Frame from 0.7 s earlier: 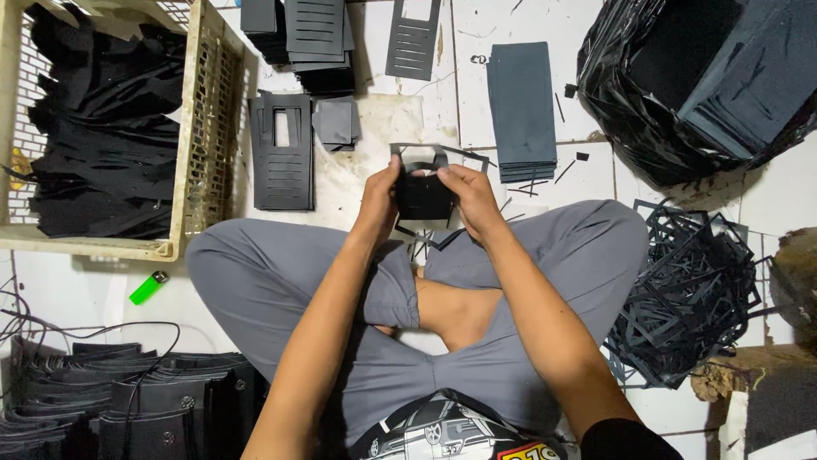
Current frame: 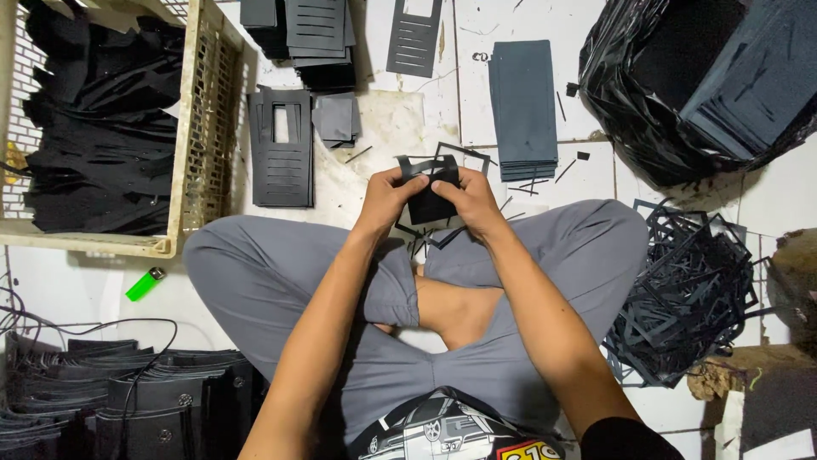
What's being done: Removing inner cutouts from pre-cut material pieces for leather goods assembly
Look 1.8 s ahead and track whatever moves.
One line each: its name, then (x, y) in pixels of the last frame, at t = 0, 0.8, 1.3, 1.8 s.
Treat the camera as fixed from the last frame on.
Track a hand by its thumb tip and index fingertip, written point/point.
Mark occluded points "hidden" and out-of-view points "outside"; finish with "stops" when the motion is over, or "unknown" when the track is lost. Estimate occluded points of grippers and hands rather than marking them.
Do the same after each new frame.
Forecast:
left hand: (430, 178)/(427, 178) (407, 167)/(415, 171) (425, 174)/(423, 178) (412, 169)/(416, 182)

